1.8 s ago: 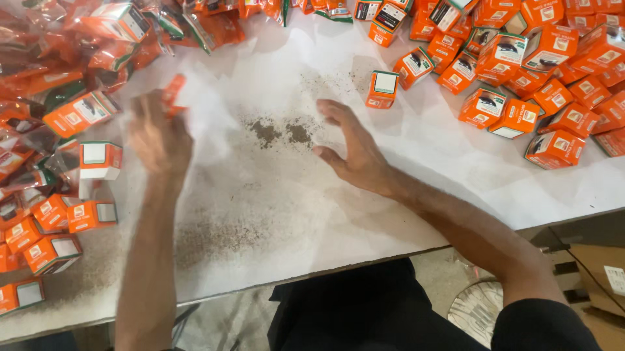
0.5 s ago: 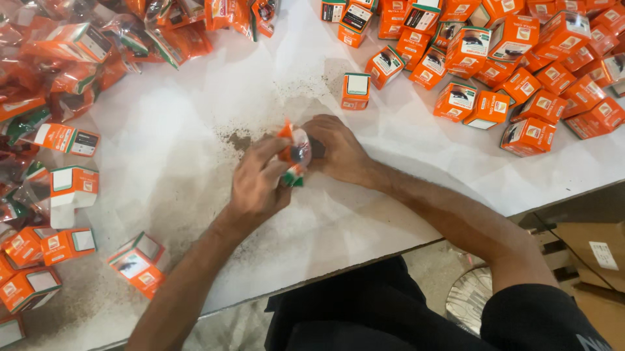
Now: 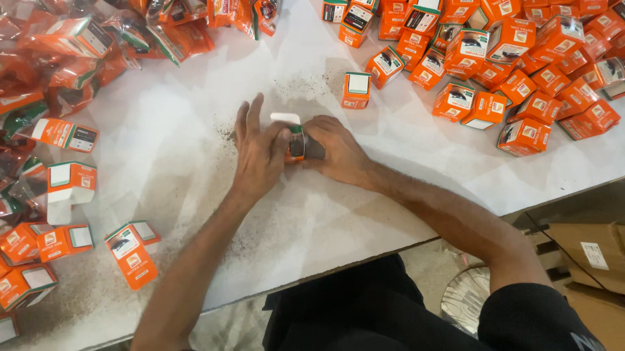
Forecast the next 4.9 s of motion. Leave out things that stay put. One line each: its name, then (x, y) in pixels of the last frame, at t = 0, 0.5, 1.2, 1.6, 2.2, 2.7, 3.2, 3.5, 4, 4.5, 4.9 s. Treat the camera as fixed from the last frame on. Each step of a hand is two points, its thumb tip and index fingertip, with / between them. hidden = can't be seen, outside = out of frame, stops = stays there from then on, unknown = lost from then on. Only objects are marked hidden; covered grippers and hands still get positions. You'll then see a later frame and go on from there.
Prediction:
small orange carton: (296, 142) (294, 143) (294, 148) (298, 148) (359, 66) (426, 32) stops
small orange carton: (133, 255) (133, 255) (133, 255) (133, 255) (133, 255) (291, 137) (304, 126) (301, 138) (292, 137) (288, 141) (288, 143)
orange and green plastic packet: hidden hidden hidden hidden hidden hidden (256, 58) (283, 152) (285, 139) (286, 141) hidden
left hand: (288, 136)/(293, 127) (288, 134)/(289, 128) (289, 150)/(292, 134) (295, 160)/(292, 149) (207, 208)/(158, 182) (264, 112)/(274, 110) (258, 65)/(257, 36) (282, 159)/(279, 149) (279, 140)/(268, 120) (288, 138)/(288, 124) (283, 134)/(289, 128)
right hand: (300, 168)/(301, 136) (302, 168)/(304, 122) (299, 165)/(301, 137) (300, 164)/(311, 137) (346, 100)/(371, 77) (302, 152)/(295, 116) (306, 147)/(307, 109) (299, 163)/(294, 130) (296, 162)/(295, 129) (298, 162)/(294, 128) (301, 159)/(293, 133)

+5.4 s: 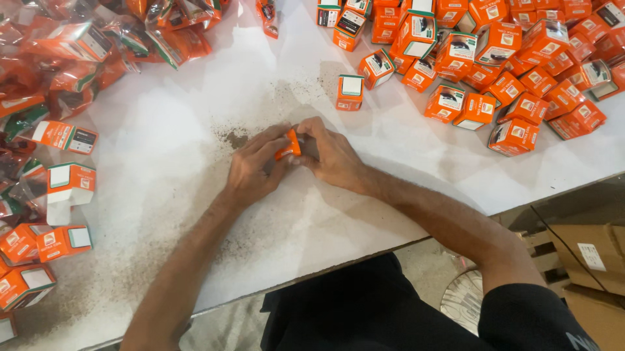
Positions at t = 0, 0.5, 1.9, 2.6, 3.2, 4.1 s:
small orange carton: (291, 144) (285, 141) (366, 50) stops
small orange carton: hidden (264, 83) (298, 140) (295, 146) (281, 141) (287, 147)
orange and green plastic packet: (268, 17) (268, 17) (257, 85) (290, 147) (282, 146) hidden
left hand: (289, 157)/(286, 140) (269, 161)/(274, 144) (267, 88)/(257, 65) (290, 154)/(290, 142) (277, 151)/(282, 130) (289, 157)/(284, 149)
right hand: (296, 159)/(302, 130) (304, 152)/(299, 140) (299, 159)/(294, 124) (294, 168)/(289, 131) stops

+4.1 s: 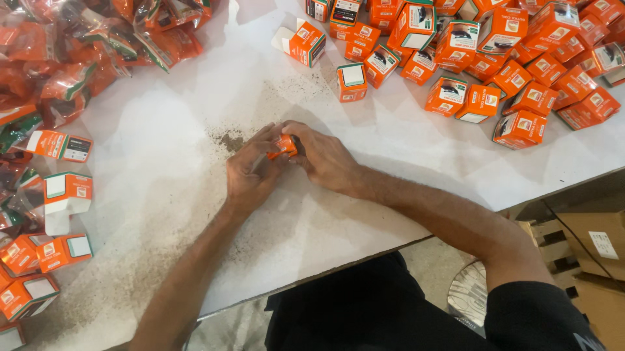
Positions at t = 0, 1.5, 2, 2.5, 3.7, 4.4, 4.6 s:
small orange carton: (304, 43) (288, 136) (292, 141) (286, 142) (284, 145) hidden hidden
orange and green plastic packet: hidden (213, 97) (284, 145) (280, 144) hidden hidden hidden
left hand: (286, 157)/(280, 148) (215, 111)/(211, 89) (280, 155)/(280, 135) (271, 141)/(256, 125) (286, 161)/(282, 149) (80, 47)/(45, 6) outside
right hand: (294, 160)/(287, 128) (299, 157)/(291, 121) (295, 165)/(286, 134) (292, 164)/(292, 121) (291, 162)/(289, 140) (280, 186)/(268, 141) (286, 189)/(273, 149)

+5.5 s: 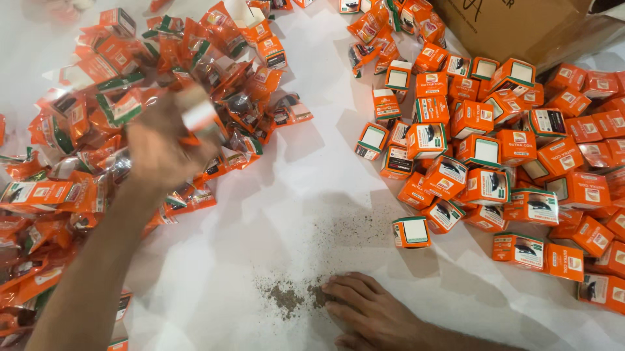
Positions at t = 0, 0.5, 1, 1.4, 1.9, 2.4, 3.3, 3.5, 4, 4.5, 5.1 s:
small orange carton: (270, 53) (270, 53) (276, 62) (120, 173) (347, 255) (341, 276) (339, 282) (351, 281) (339, 276) (332, 281) (345, 282)
orange and green plastic packet: hidden hidden hidden hidden hidden (292, 156) (297, 303) (351, 306) (338, 278) (333, 286) hidden
small orange carton: (251, 24) (256, 21) (264, 22) (200, 261) stops
orange and green plastic packet: hidden hidden hidden hidden hidden (309, 150) (312, 201) stops
small orange carton: (199, 115) (165, 270) stops
left hand: (207, 130)/(198, 105) (273, 48)/outside (286, 70)/(285, 33) (161, 201)/(117, 158) (322, 178)/(333, 145) (315, 157)/(317, 136) (308, 315)/(298, 309) (345, 315)/(349, 308) (340, 289)/(328, 260) (325, 297)/(341, 270) (339, 294)/(345, 277)
right hand: (339, 343)/(332, 310) (341, 332)/(331, 313) (338, 339)/(330, 313) (335, 329)/(327, 297) (344, 284)/(347, 233) (335, 299)/(336, 256) (350, 304)/(345, 270) (350, 305)/(345, 271) (348, 300)/(346, 262) (358, 290)/(347, 269) (350, 298)/(352, 275)

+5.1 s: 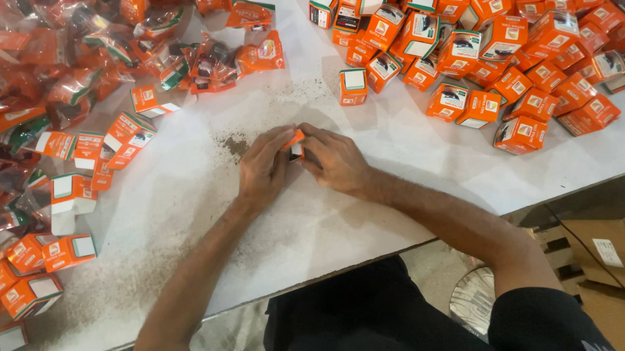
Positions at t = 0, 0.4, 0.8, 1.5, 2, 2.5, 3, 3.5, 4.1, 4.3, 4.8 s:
small orange carton: (295, 144) (294, 146) (293, 133) (379, 60) stops
small orange carton: (152, 100) (152, 100) (152, 100) (320, 99) (297, 143) (298, 152) (287, 148) stops
orange and green plastic packet: (261, 55) (261, 55) (261, 55) (261, 55) (262, 121) (292, 159) (286, 146) (285, 149) hidden hidden hidden
left hand: (287, 150)/(292, 132) (295, 159)/(290, 146) (272, 158)/(271, 138) (283, 114)/(287, 81) (257, 140)/(258, 109) (304, 173)/(299, 151) (289, 142)/(281, 145) (276, 144)/(277, 146) (281, 144)/(277, 144) (286, 143)/(288, 137) (291, 164)/(284, 156)
right hand: (301, 164)/(300, 136) (300, 164)/(301, 137) (314, 148)/(300, 138) (312, 131)/(321, 96) (303, 165)/(304, 131) (303, 171)/(298, 142) (299, 171)/(301, 131) (303, 168)/(291, 143) (302, 167)/(293, 144) (301, 166)/(304, 135) (302, 165)/(306, 135)

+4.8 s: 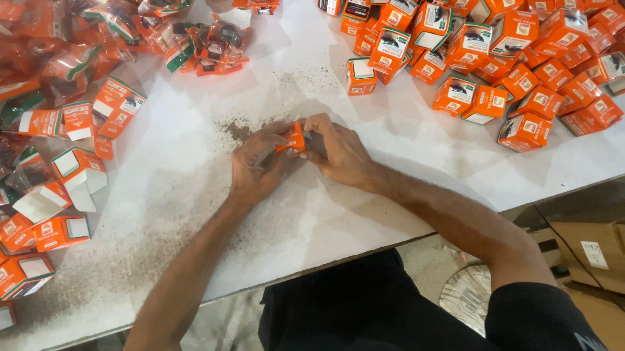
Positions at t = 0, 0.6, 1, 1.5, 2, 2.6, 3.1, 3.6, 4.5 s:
small orange carton: (293, 139) (297, 142) (341, 63) (323, 23) stops
small orange carton: (118, 107) (118, 107) (118, 107) (287, 123) (297, 123) (296, 135) (289, 130) (289, 136) (297, 139)
orange and green plastic packet: (217, 55) (217, 55) (217, 55) (217, 55) (243, 69) (292, 139) (288, 131) hidden hidden
left hand: (294, 153)/(287, 145) (289, 155)/(287, 160) (175, 134)/(148, 105) (274, 99)/(276, 104) (237, 80)/(244, 59) (288, 138)/(278, 133) (286, 124)/(289, 110) (286, 125)/(280, 128) (287, 157)/(289, 150)
right hand: (304, 155)/(310, 125) (306, 155)/(300, 132) (331, 96)/(338, 72) (305, 143)/(293, 105) (304, 145)/(303, 110) (297, 157)/(296, 120) (297, 156)/(298, 118) (301, 153)/(292, 127) (303, 155)/(300, 124)

